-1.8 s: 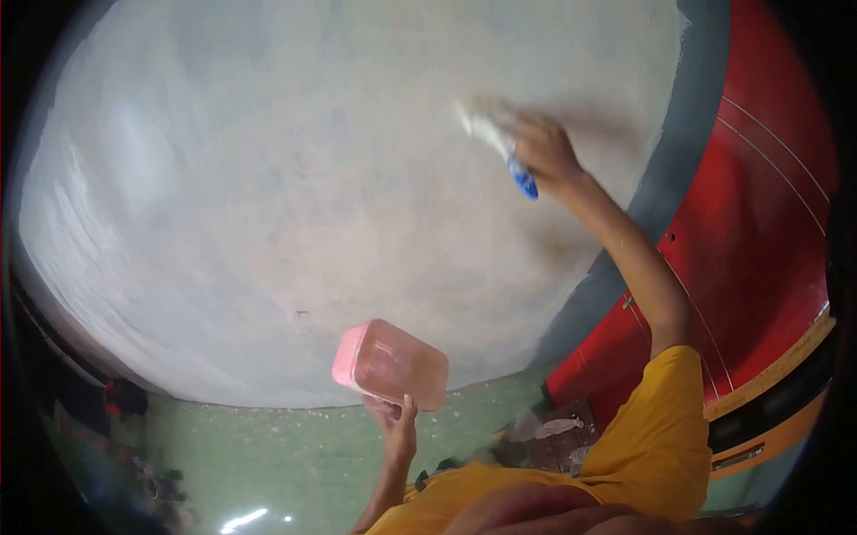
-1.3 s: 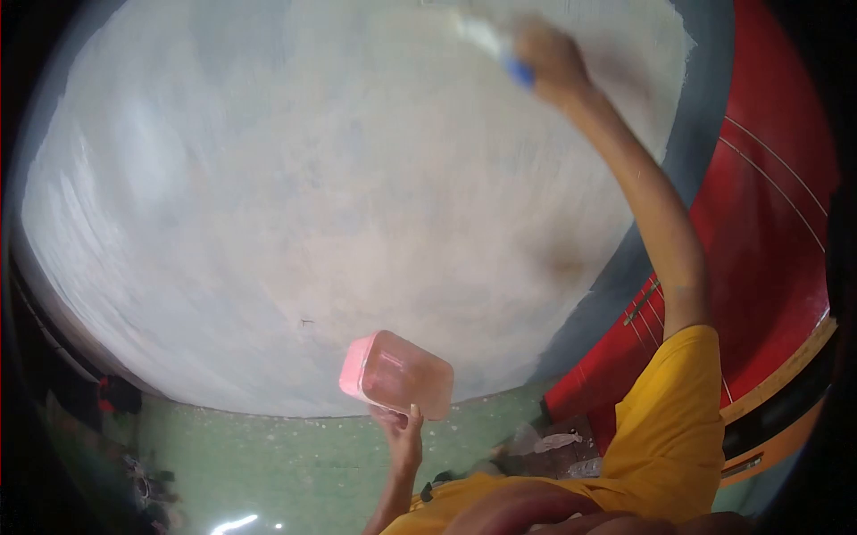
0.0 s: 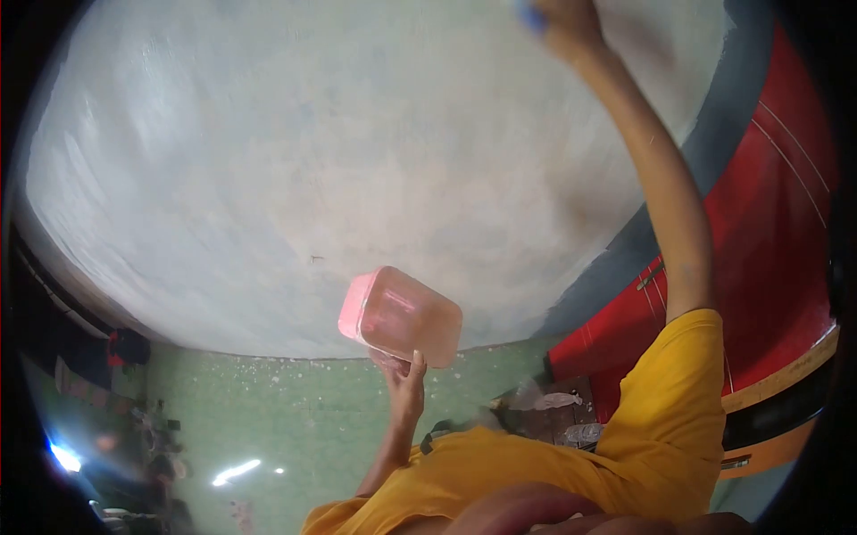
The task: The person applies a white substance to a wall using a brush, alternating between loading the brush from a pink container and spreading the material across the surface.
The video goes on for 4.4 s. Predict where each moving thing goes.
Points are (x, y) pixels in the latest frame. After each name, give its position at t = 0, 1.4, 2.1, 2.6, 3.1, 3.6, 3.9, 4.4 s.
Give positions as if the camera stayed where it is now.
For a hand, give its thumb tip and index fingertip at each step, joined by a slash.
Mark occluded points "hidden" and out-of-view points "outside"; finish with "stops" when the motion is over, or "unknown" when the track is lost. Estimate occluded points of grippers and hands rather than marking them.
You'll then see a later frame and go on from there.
pink plastic container: (400, 316) (527, 302) (541, 285) (515, 267) (486, 267) (484, 270) (491, 276) (504, 292)
blue-handled paintbrush: (525, 11) (582, 332) (600, 327) (586, 305) (561, 316) (591, 307) (664, 204) (628, 228)
left hand: (420, 354)/(381, 332) (553, 349)/(521, 317) (558, 330)/(518, 299) (536, 313)/(519, 286) (504, 311)/(495, 297) (496, 309)/(487, 289) (503, 311)/(484, 288) (519, 324)/(480, 296)
right hand: outside (563, 334)/(568, 320) (611, 319)/(605, 316) (580, 295)/(584, 288) (560, 304)/(562, 303) (595, 301)/(596, 300) (674, 199)/(672, 197) (630, 217)/(631, 219)

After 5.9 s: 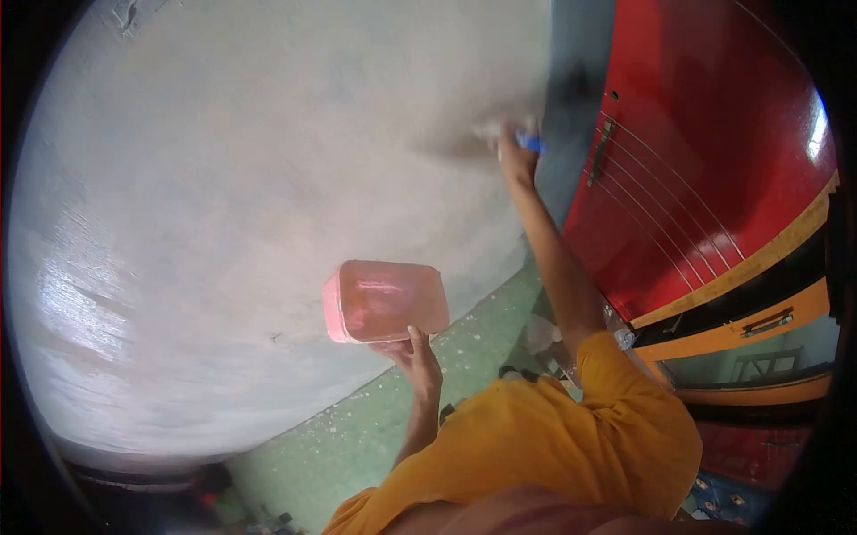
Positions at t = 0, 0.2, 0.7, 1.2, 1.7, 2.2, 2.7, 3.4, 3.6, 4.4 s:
pink plastic container: (386, 302) (383, 305) (388, 307) (396, 309) (386, 320) (365, 337) (355, 345) (387, 328) (401, 328) (386, 305)
blue-handled paintbrush: (509, 135) (524, 13) (501, 142) (497, 171) (496, 49) (460, 125) (472, 219) (472, 327) (472, 328) (498, 190)
left hand: (412, 328)/(369, 319) (411, 332)/(368, 322) (415, 331)/(374, 326) (423, 332)/(383, 328) (412, 344)/(372, 338) (391, 361)/(357, 355) (381, 370)/(347, 366) (427, 359)/(386, 344) (446, 362)/(397, 341) (414, 329)/(373, 327)
right hand: (502, 123)/(512, 118) (497, 1)/(506, 0) (492, 130)/(510, 119) (492, 156)/(498, 164) (476, 30)/(485, 27) (449, 113)/(466, 106) (467, 207)/(473, 205) (453, 319)/(466, 324) (456, 322)/(468, 326) (489, 176)/(492, 181)

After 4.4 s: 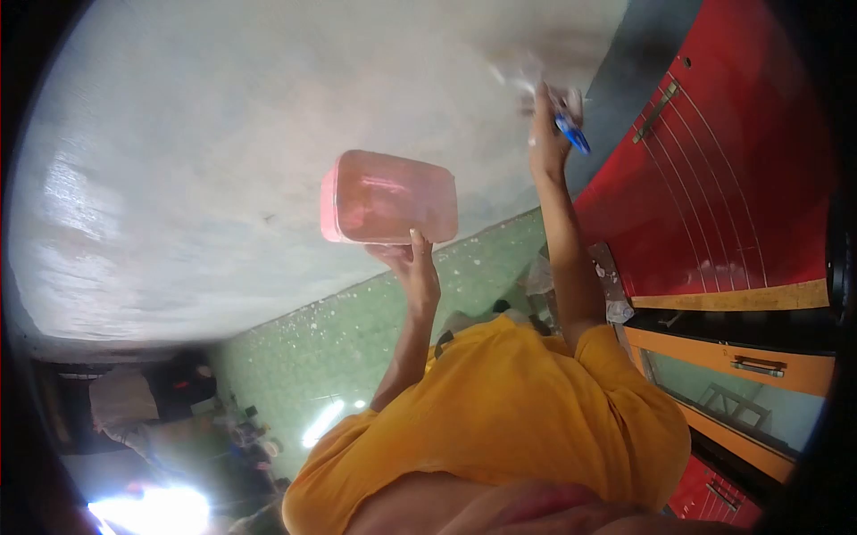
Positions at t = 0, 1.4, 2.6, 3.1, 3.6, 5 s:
pink plastic container: (390, 198) (300, 241) (298, 279) (304, 275) (311, 248) (300, 297)
blue-handled paintbrush: (546, 104) outside (458, 146) (462, 159) (446, 264) (434, 202)
left hand: (415, 231)/(370, 220) (311, 274)/(284, 252) (316, 310)/(286, 293) (330, 308)/(295, 294) (325, 283)/(297, 261) (320, 339)/(301, 309)
right hand: (540, 87)/(542, 94) outside (458, 135)/(465, 141) (465, 148)/(467, 152) (449, 247)/(449, 256) (434, 193)/(437, 197)

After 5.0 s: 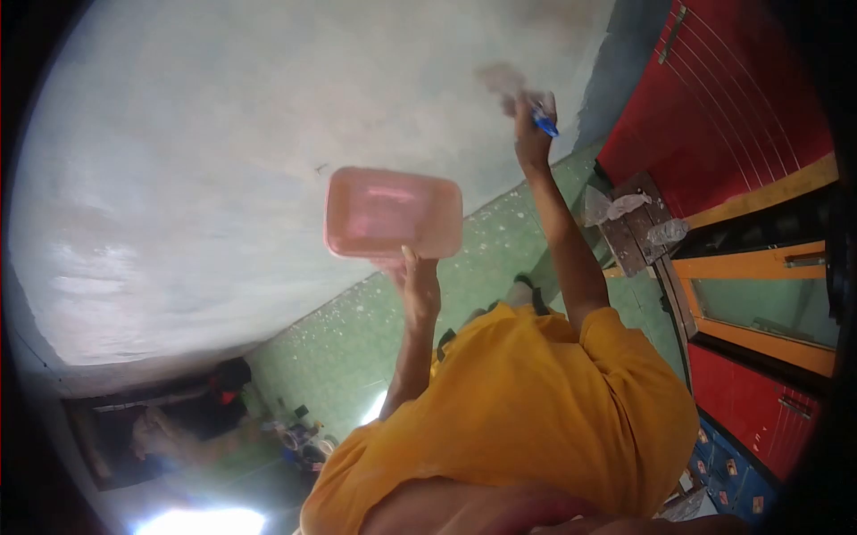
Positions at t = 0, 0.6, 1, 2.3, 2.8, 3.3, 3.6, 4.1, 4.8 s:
pink plastic container: (394, 214) (376, 212) (366, 208) (369, 222) (364, 222) (356, 231) (353, 239) (347, 254) (444, 312)
blue-handled paintbrush: (522, 103) (497, 79) (501, 85) (479, 70) (494, 138) (469, 107) (467, 125) (469, 147) (536, 340)
left hand: (424, 260)/(394, 230) (391, 243)/(369, 221) (383, 241)/(361, 224) (396, 256)/(371, 231) (389, 253)/(373, 231) (378, 263)/(350, 244) (369, 268)/(355, 248) (362, 283)/(344, 265) (466, 349)/(428, 324)
right hand: (523, 93)/(523, 99) (497, 71)/(498, 79) (501, 81)/(502, 84) (477, 56)/(481, 65) (493, 135)/(496, 140) (469, 98)/(471, 101) (466, 119)/(470, 125) (467, 141)/(473, 145) (533, 334)/(543, 334)

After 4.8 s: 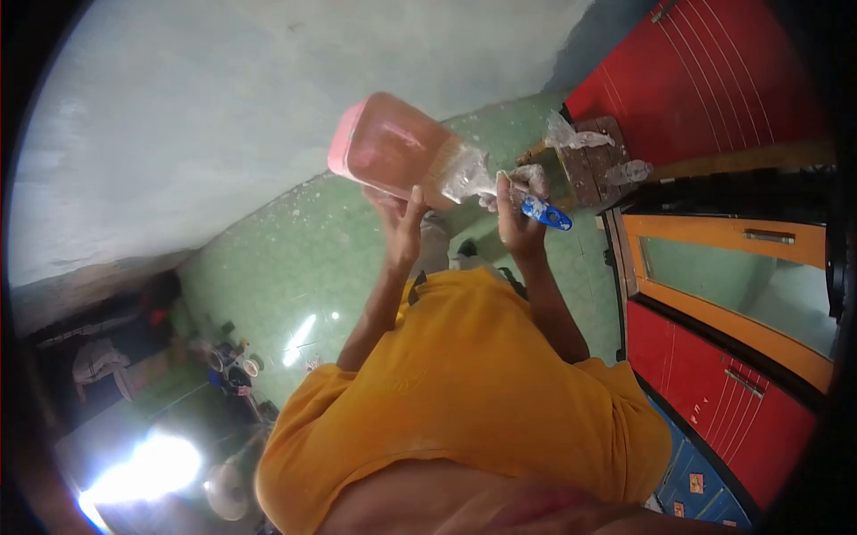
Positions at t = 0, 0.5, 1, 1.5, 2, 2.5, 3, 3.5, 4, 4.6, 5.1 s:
pink plastic container: (395, 150) (424, 171) (389, 154) (290, 120) (251, 99) (264, 89) (259, 87) (253, 86) (248, 85) (236, 89) (234, 94)
blue-handled paintbrush: (498, 190) (502, 211) (514, 189) (430, 57) (414, 41) outside outside (399, 51) outside outside (377, 58)
left hand: (416, 191)/(374, 169) (453, 227)/(402, 179) (406, 197)/(369, 169) (294, 152)/(286, 134) (251, 120)/(245, 112) (257, 111)/(254, 102) (252, 111)/(248, 101) (246, 112)/(242, 100) (241, 107)/(239, 98) (234, 111)/(232, 101) (232, 117)/(232, 105)
right hand: (495, 180)/(506, 184) (486, 200)/(505, 202) (535, 175)/(531, 178) (431, 49)/(431, 54) (417, 36)/(418, 40) outside outside (400, 47)/(402, 52) outside outside (377, 56)/(381, 59)

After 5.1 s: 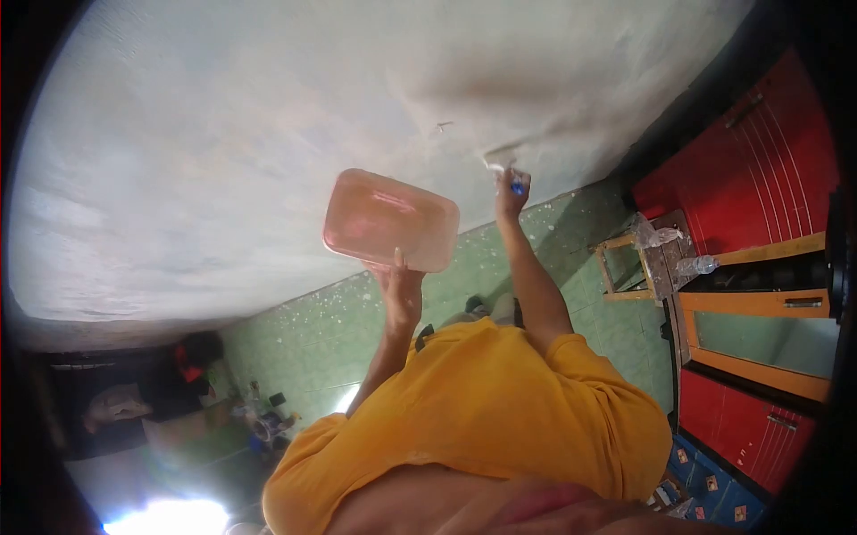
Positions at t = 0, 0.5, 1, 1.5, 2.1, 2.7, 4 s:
pink plastic container: (391, 221) (390, 229) (389, 234) (388, 238) (387, 243) (391, 242) (415, 309)
blue-handled paintbrush: (508, 171) (516, 131) (507, 142) (501, 179) (499, 160) (520, 223) (503, 341)
right hand: (508, 168)/(510, 172) (518, 127)/(518, 130) (504, 126)/(506, 129) (501, 178)/(503, 181) (500, 158)/(502, 161) (528, 221)/(529, 224) (488, 330)/(502, 334)

